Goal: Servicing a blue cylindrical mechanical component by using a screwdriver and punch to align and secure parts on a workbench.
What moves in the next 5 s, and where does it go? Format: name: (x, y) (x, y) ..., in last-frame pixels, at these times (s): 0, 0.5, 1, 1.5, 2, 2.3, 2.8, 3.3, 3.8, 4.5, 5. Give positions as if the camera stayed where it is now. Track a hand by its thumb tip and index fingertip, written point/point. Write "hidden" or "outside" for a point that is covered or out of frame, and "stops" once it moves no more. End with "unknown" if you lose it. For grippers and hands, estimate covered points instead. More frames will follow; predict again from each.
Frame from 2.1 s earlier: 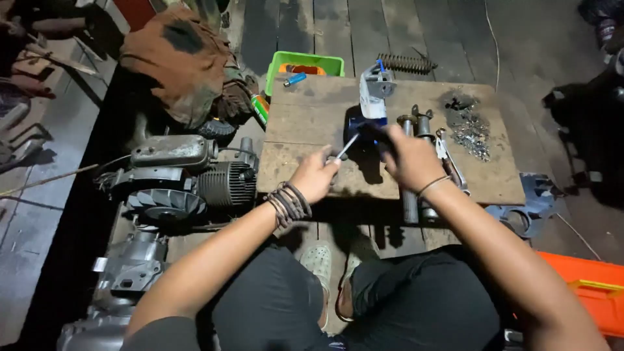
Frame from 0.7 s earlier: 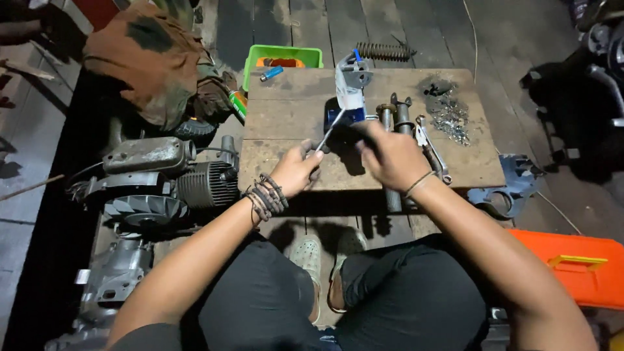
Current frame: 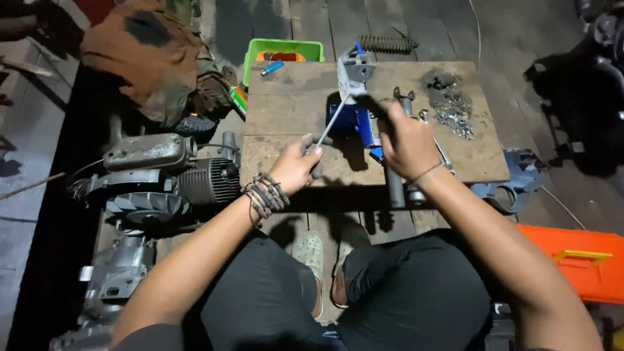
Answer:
thin silver metal rod: (332, 121) (334, 109) (336, 121) (344, 126) (349, 122) (348, 120) (340, 102) (328, 109) (318, 116) (343, 95) (339, 90)
flat black brush: (372, 106) (338, 140) (337, 138) (379, 95) (407, 87) (360, 118) (365, 111) (349, 137) (357, 105) (332, 128) (341, 124)
left hand: (316, 150)/(322, 144) (319, 146)/(327, 139) (320, 146)/(324, 144) (321, 156)/(326, 147) (317, 151)/(321, 143) (321, 145)/(322, 137) (327, 138)/(319, 123) (348, 155)/(357, 137) (301, 135)/(299, 124) (313, 138)/(317, 139) (312, 136)/(311, 130)
right hand: (385, 133)/(382, 111) (364, 160)/(345, 131) (359, 153)/(347, 130) (385, 118)/(390, 106) (409, 113)/(415, 98) (375, 135)/(376, 119) (352, 115)/(356, 107) (350, 149)/(353, 144) (361, 118)/(375, 112) (345, 140)/(351, 129) (351, 141)/(359, 130)

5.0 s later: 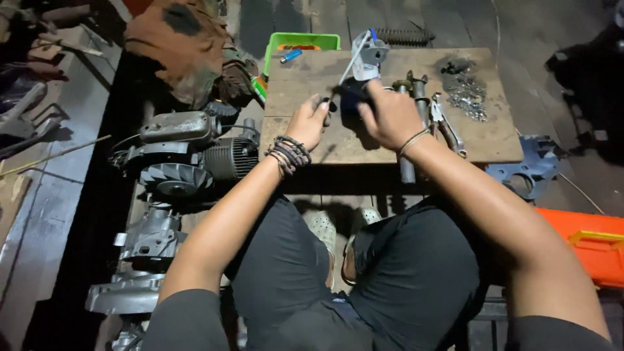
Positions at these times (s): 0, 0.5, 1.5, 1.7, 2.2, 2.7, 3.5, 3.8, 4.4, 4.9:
thin silver metal rod: (352, 61) (353, 71) (350, 88) (356, 95) (356, 99) (352, 95) (394, 65) (419, 60) (438, 107) (438, 107)
flat black brush: (353, 93) (358, 94) (399, 67) (398, 65) (407, 59) (417, 59) (420, 95) (439, 96) (447, 127) (447, 128)
left hand: (326, 104)/(326, 101) (326, 104)/(332, 112) (332, 109)/(325, 99) (332, 115)/(328, 112) (334, 116)/(335, 128) (331, 111)/(331, 119) (389, 88)/(389, 73) (413, 91)/(415, 87) (391, 74)/(386, 71) (391, 82)/(348, 78)
right hand: (362, 108)/(370, 98) (369, 104)/(376, 94) (407, 82)/(410, 81) (405, 77)/(409, 84) (413, 71)/(416, 75) (422, 69)/(433, 79) (405, 109)/(413, 115) (421, 111)/(423, 108) (442, 139)/(451, 143) (439, 139)/(450, 143)

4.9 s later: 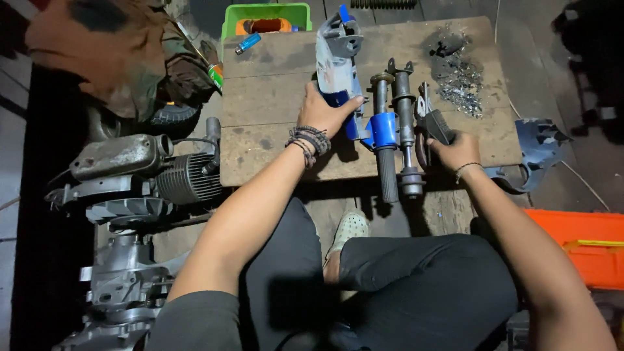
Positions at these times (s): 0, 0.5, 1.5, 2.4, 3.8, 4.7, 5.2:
flat black brush: (436, 127) (451, 120) (445, 108) (336, 97) (307, 68) (343, 75) (299, 123)
blue and silver handlebar housing: (338, 76) (339, 81) (298, 92) (287, 110) (289, 116) (293, 119) (288, 114)
left hand: (363, 97)/(312, 85) (329, 102)/(301, 84) (253, 99)/(247, 99) (248, 114)/(234, 103) (258, 138)/(225, 105) (247, 129)/(240, 104) (240, 117)/(233, 117)
right hand: (426, 141)/(439, 144) (438, 132)/(450, 131) (436, 120)/(448, 116) (351, 104)/(345, 92) (339, 73)/(338, 82) (352, 79)/(365, 86) (317, 128)/(326, 127)

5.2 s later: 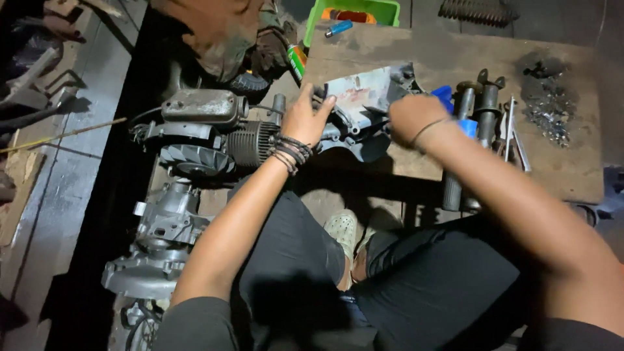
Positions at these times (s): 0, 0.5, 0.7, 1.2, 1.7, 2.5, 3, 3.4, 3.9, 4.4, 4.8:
flat black brush: (378, 115) (415, 100) (398, 100) (409, 107) (351, 118) (355, 116) (360, 105) (336, 111) (343, 135) (383, 123) (396, 107)
blue and silver handlebar housing: (366, 105) (371, 112) (368, 110) (368, 109) (371, 104) (368, 108) (369, 102) (373, 97) (370, 101) (368, 100) (368, 93)
left hand: (330, 96)/(320, 95) (334, 104)/(316, 95) (331, 100)/(317, 92) (328, 95)/(314, 92) (317, 98)/(314, 96) (316, 98)/(312, 97) (310, 71)/(297, 68) (309, 85)/(307, 60) (308, 96)/(308, 69) (330, 82)/(322, 65) (329, 77)/(321, 58)
right hand: (396, 124)/(403, 126) (431, 112)/(437, 104) (407, 128)/(406, 115) (417, 126)/(414, 115) (356, 130)/(363, 125) (375, 124)/(375, 125) (376, 128)/(379, 115) (365, 133)/(357, 124) (353, 152)/(350, 137) (408, 121)/(409, 129) (415, 112)/(422, 122)

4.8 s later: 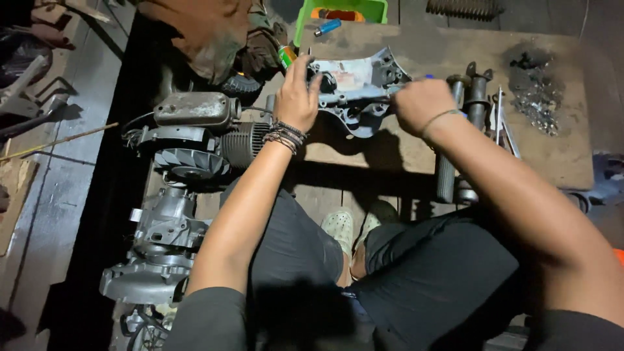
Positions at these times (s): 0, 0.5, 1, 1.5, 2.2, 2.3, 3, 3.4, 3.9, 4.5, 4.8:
flat black brush: (386, 100) (348, 109) (382, 109) (371, 122) (405, 78) (412, 76) (438, 71) (430, 68) (434, 64) (422, 68) (419, 69)
blue and silver handlebar housing: (358, 88) (359, 86) (361, 88) (365, 89) (357, 90) (358, 88) (349, 81) (343, 80) (347, 76) stops
left hand: (318, 74)/(310, 56) (328, 85)/(317, 63) (327, 84)/(315, 62) (338, 98)/(326, 69) (334, 94)/(324, 69) (334, 92)/(323, 69) (303, 58)/(299, 49) (298, 62)/(288, 55) (369, 103)/(344, 59) (357, 111)/(340, 68) (355, 113)/(339, 70)
right hand: (405, 104)/(413, 115) (360, 121)/(359, 109) (403, 115)/(411, 115) (377, 137)/(389, 139) (424, 100)/(429, 106) (432, 95)/(436, 97) (432, 87)/(449, 98) (427, 82)/(440, 87) (441, 75)/(447, 81) (442, 77)/(437, 69) (442, 76)/(434, 67)

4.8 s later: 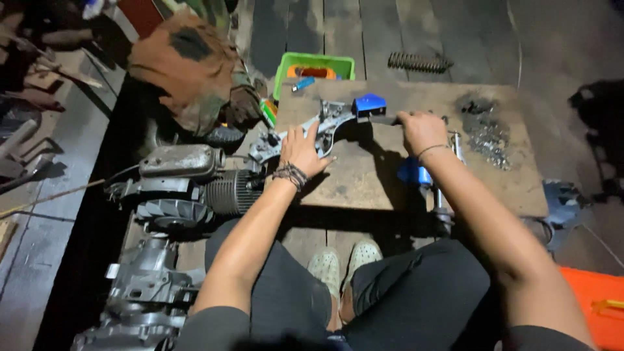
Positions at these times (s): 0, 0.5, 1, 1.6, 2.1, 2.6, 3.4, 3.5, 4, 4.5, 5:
flat black brush: (386, 120) (376, 131) (391, 136) (399, 135) (402, 140) (384, 142) (387, 155) (386, 149) (388, 151) (393, 159) (378, 142)
blue and silver handlebar housing: (322, 127) (322, 138) (326, 144) (324, 145) (323, 145) (323, 146) (321, 145) (320, 144) (323, 146) (322, 146) (313, 147)
left hand: (334, 160)/(317, 123) (336, 164)/(315, 130) (341, 171)/(322, 135) (342, 173)/(324, 135) (341, 172)/(322, 135) (340, 172)/(323, 134) (337, 179)/(329, 139) (340, 179)/(327, 139) (340, 185)/(338, 146) (341, 181)/(334, 143) (334, 176)/(314, 142)
right hand: (406, 125)/(399, 118) (392, 137)/(390, 134) (392, 144)/(404, 141) (414, 135)/(419, 139) (423, 135)/(427, 138) (403, 148)/(411, 144) (412, 166)/(401, 155) (414, 163)/(401, 150) (413, 164)/(415, 160) (416, 167)/(406, 159) (401, 157)/(393, 143)

